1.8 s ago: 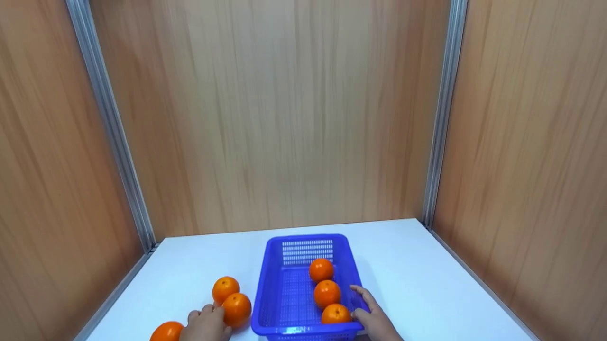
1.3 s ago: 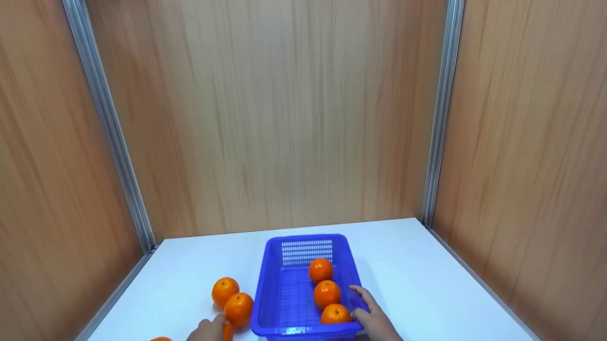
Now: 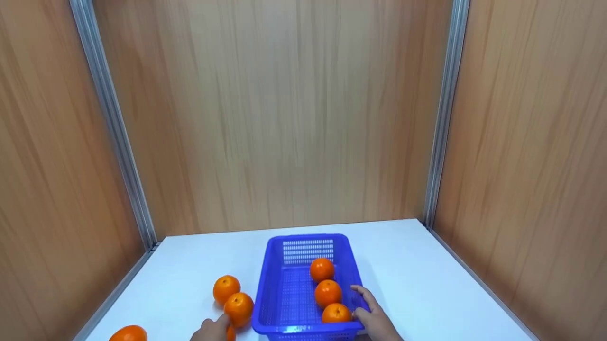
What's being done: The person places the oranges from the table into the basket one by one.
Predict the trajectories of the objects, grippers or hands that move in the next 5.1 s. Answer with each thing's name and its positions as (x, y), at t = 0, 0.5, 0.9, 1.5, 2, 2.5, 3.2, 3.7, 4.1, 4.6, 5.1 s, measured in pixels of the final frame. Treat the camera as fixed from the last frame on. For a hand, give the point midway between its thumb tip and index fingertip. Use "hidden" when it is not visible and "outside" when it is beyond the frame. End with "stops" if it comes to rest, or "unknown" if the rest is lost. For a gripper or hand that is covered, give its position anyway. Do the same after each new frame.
orange: (220, 333) (223, 332) (225, 315) (228, 296) (240, 293) (248, 294) (260, 300) (268, 299) (274, 296) (280, 296) (282, 295)
left hand: outside outside (239, 323) (240, 305) (251, 301) (258, 301) (269, 309) (274, 304) (281, 303) (284, 309) (284, 311)

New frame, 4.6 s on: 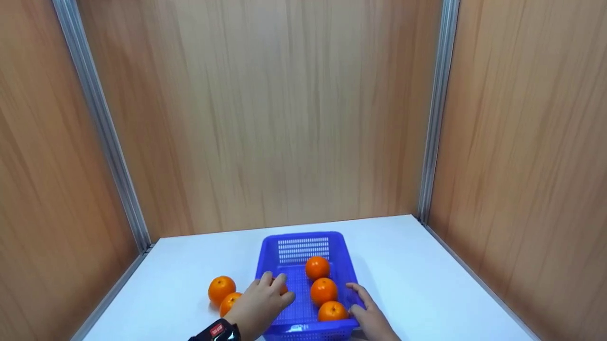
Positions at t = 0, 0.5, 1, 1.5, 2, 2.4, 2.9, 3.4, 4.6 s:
orange: (275, 295) (277, 294) (277, 295) (277, 297) (277, 299) (279, 303) (283, 305) (285, 308) (288, 308)
left hand: (280, 308) (280, 309) (282, 315) (282, 314) (283, 315) (286, 316) (289, 316) (288, 315) (277, 316)

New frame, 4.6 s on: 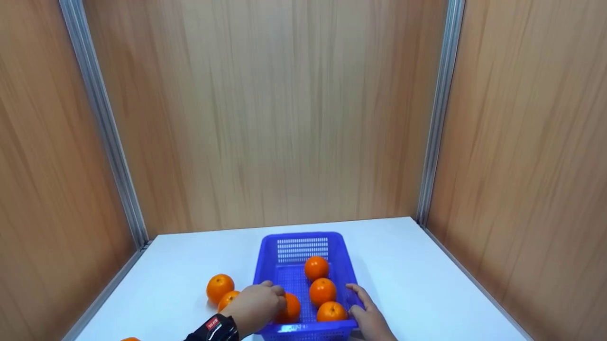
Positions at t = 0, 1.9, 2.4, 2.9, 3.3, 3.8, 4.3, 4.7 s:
orange: (130, 339) hidden hidden (169, 330) (197, 296) (223, 271) (236, 256) (241, 246)

